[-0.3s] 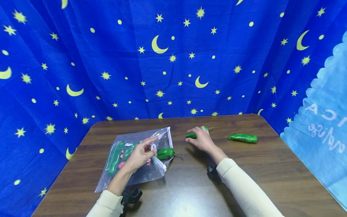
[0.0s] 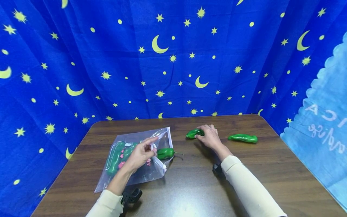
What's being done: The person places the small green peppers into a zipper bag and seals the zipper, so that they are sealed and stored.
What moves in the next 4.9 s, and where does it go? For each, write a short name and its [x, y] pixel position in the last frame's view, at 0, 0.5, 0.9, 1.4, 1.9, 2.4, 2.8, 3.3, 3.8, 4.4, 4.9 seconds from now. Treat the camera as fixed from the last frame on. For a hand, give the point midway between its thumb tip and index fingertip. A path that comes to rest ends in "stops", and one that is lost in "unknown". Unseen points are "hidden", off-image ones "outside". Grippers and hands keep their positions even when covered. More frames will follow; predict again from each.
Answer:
small green pepper: [197, 133] [197, 132] [197, 133] [197, 134] [198, 135] [198, 139] [195, 143] [193, 147] [191, 150] [185, 152] [179, 152]
right hand: [195, 132] [200, 130] [200, 130] [202, 132] [200, 135] [201, 138] [198, 143] [196, 147] [194, 150] [189, 151] [183, 152]

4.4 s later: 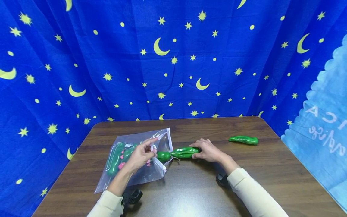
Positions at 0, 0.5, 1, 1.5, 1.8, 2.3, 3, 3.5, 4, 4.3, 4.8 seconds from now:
small green pepper: [186, 153] [180, 153] [173, 154] [180, 152] [183, 152] [179, 152] [171, 150] [166, 150] [163, 149] stops
right hand: [189, 152] [183, 153] [175, 154] [183, 152] [186, 151] [183, 152] [174, 150] [169, 150] [166, 150] [163, 150] [166, 147]

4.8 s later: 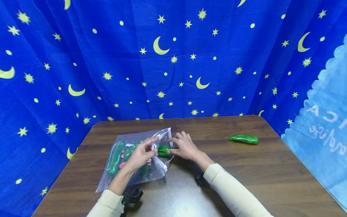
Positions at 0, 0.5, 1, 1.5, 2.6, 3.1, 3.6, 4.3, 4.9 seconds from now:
small green pepper: [244, 139] [244, 139] [244, 139] [244, 139] [244, 139] [242, 141] [234, 140] [210, 146] [196, 149]
right hand: [166, 147] [181, 144] [203, 139] [224, 135] [247, 137] [245, 140] [236, 140] [212, 146] [197, 150]

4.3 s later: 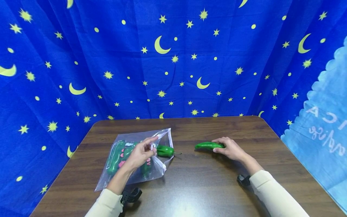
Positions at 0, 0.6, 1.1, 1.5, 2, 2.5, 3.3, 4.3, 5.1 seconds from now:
small green pepper: [210, 146] [196, 149] [189, 150] [183, 150] [175, 150] [168, 150] [164, 151] [166, 153] [165, 154]
right hand: [212, 146] [197, 149] [190, 151] [184, 152] [176, 152] [170, 151] [165, 152] [179, 146] [177, 151]

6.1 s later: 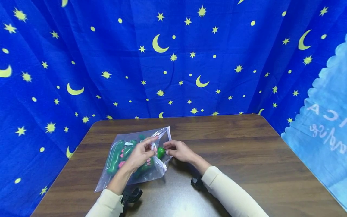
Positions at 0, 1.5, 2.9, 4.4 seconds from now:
left hand: [156, 145] [156, 145] [156, 145] [148, 161]
right hand: [163, 149] [168, 153] [171, 152] [162, 171]

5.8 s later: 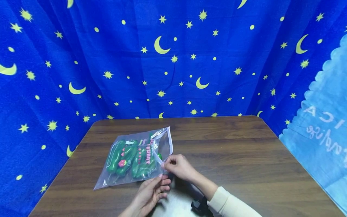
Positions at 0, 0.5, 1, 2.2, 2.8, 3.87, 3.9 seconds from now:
right hand: [162, 168] [163, 169] [162, 172] [163, 173] [164, 166] [164, 156] [164, 156]

